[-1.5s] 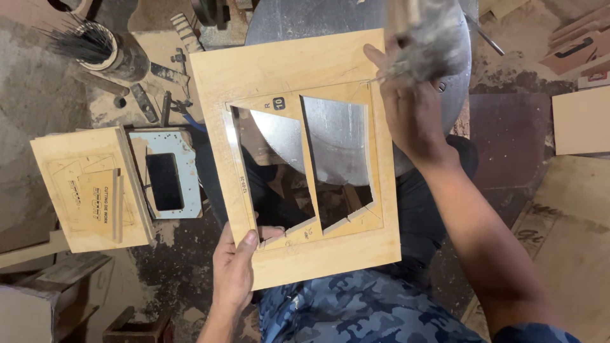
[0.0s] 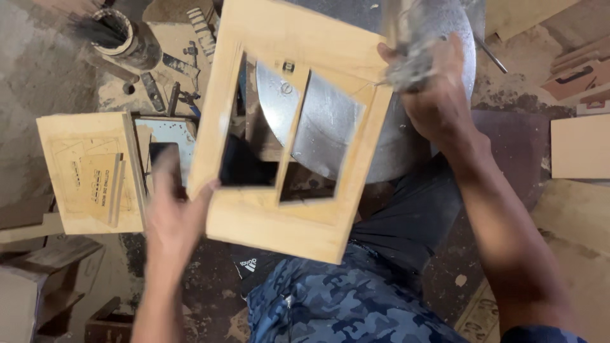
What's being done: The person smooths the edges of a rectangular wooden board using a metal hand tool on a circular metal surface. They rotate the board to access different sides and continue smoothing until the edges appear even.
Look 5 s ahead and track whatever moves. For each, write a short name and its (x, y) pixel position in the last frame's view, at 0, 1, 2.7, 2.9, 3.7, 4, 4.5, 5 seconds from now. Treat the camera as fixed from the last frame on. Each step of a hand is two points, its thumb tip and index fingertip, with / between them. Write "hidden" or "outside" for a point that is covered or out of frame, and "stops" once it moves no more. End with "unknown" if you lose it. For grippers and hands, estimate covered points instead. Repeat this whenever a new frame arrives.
plywood board with two cut-out windows: (291, 129) (357, 28) (256, 34) (316, 42) (316, 42) (316, 42) (373, 39) (318, 98)
metal saw clamp with lever: (412, 59) (412, 59) hidden outside (441, 23) outside stops
left hand: (210, 179)/(174, 150) (295, 22)/outside (325, 33)/outside (441, 40)/(451, 14) (412, 47)/(414, 40) (404, 50)/(409, 40) (271, 2)/outside (177, 68)/(194, 85)
right hand: (397, 71)/(387, 67) (396, 151)/(395, 148) unknown

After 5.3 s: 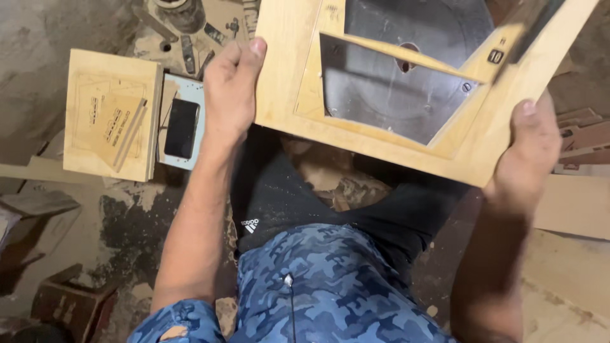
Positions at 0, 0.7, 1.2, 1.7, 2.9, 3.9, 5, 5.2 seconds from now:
plywood board with two cut-out windows: (410, 59) (277, 167) (322, 144) (319, 138) (301, 131) (249, 165) (522, 202) (513, 194)
trapezoid plywood cut-out piece: (117, 129) (117, 129) (117, 129) (117, 129) (219, 88) (298, 157) (526, 230) (515, 219)
trapezoid plywood cut-out piece: hidden hidden hidden hidden (226, 90) (190, 179) (551, 174) (535, 170)
left hand: (257, 41)/(265, 65) (145, 132)/(106, 117) (180, 122)/(144, 102) (213, 120)/(185, 95) (242, 118)/(194, 87) (114, 172)/(102, 157) (357, 147)/(351, 145) (341, 150)/(335, 148)
right hand: (522, 103)/(512, 73) (348, 168)/(346, 165) (383, 159)/(378, 156) (379, 155)/(373, 152) (348, 152)/(342, 149) (344, 157)/(323, 165) (527, 249)/(508, 238) (518, 237)/(500, 227)

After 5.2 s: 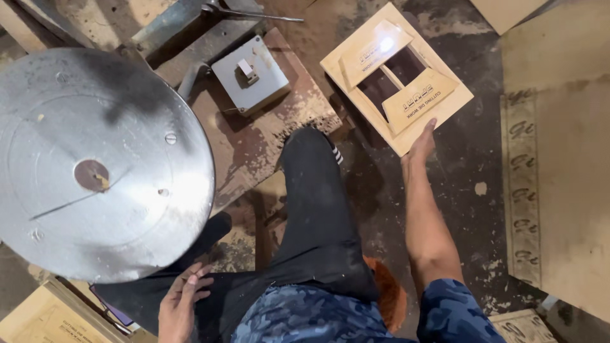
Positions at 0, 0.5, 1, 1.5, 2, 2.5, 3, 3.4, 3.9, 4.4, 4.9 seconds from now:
plywood board with two cut-out windows: (396, 78) (360, 69) (370, 64) stops
printed plywood board marked 8x9: (52, 322) (52, 322) (52, 322) outside outside (72, 276) (66, 230) (50, 230) (54, 224) (55, 229) (50, 226)
trapezoid plywood cut-out piece: (419, 99) (384, 90) stops
trapezoid plywood cut-out piece: (376, 51) (337, 47) (341, 45) (344, 42) stops
left hand: (193, 278)/(199, 266) outside/(115, 337) outside outside outside outside outside outside outside outside outside
right hand: (437, 115)/(422, 113) (400, 100)/(404, 111) (326, 160)/(326, 162) (272, 149)/(286, 132) (155, 287)/(157, 268) (155, 186)/(105, 218) (140, 159)/(105, 177) (125, 167)/(87, 186) (118, 170)/(78, 190) (121, 164)/(78, 184) (125, 161)/(82, 180)

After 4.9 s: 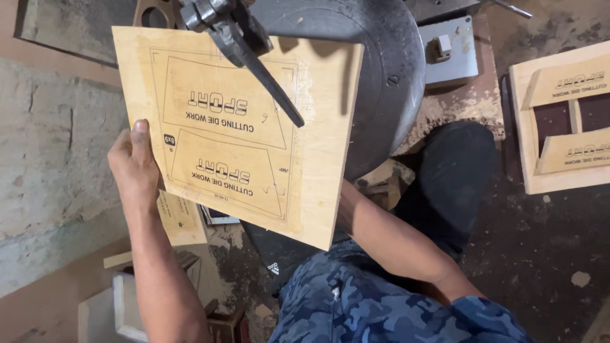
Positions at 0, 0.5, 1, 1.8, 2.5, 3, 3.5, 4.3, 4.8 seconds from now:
printed plywood board marked 8x9: (234, 133) (231, 135) (240, 139) (245, 134) (269, 117) (275, 115) (279, 105) (290, 105) (292, 104)
metal saw clamp with lever: (234, 36) (234, 36) (234, 36) (234, 36) (234, 36) (298, 58) (290, 57) (235, 74) (235, 74)
left hand: (138, 124)/(153, 140) (141, 124)/(157, 144) (144, 125)/(161, 142) (152, 124)/(164, 147) (187, 112)/(163, 94) (330, 73)/(301, 24) (330, 73)/(331, 51) (209, 124)/(180, 111) (212, 112)/(194, 106)
right hand: (316, 118)/(278, 116) (318, 115)/(279, 114) (324, 119)/(285, 116) (329, 116)/(290, 113) (428, 4)/outside outside outside outside (483, 35)/(482, 20)

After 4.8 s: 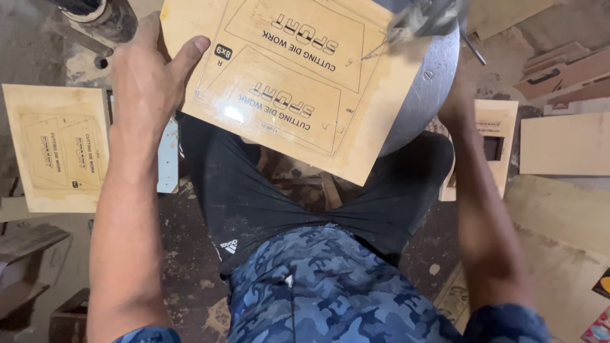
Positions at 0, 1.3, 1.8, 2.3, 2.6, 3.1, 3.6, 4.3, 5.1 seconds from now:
printed plywood board marked 8x9: (291, 71) (290, 62) (295, 59) (293, 64) (291, 58) (292, 56) (291, 55) (289, 46) (292, 40)
left hand: (203, 41)/(171, 20) (206, 33)/(171, 15) (202, 27)/(171, 14) (202, 41)/(168, 31) (203, 34)/(171, 20) (202, 28)/(168, 11) (201, 28)/(167, 14) (200, 16)/(164, 6) (200, 11)/(164, 6)
right hand: (440, 78)/(439, 67) (386, 102)/(406, 70) (385, 101)/(406, 67) (386, 102)/(405, 66) (386, 100)/(405, 65) (387, 97)/(405, 64) (387, 95)/(404, 67) (386, 88)/(406, 54) (387, 79)/(403, 46)

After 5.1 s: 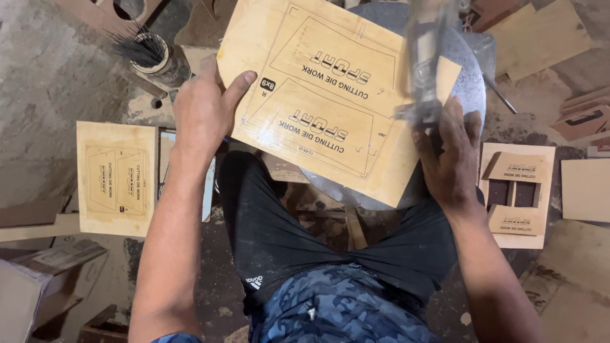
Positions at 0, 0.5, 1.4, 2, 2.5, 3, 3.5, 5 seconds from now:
printed plywood board marked 8x9: (329, 98) (320, 104) (386, 183) (388, 181) (391, 182) (391, 176) (391, 174) (389, 164)
right hand: (416, 134)/(432, 106) (421, 125)/(428, 100) (431, 246)/(460, 218) (431, 255)/(454, 232) (439, 253)/(460, 228) (438, 248)/(459, 223) (435, 247)/(457, 223) (437, 240)/(462, 216)

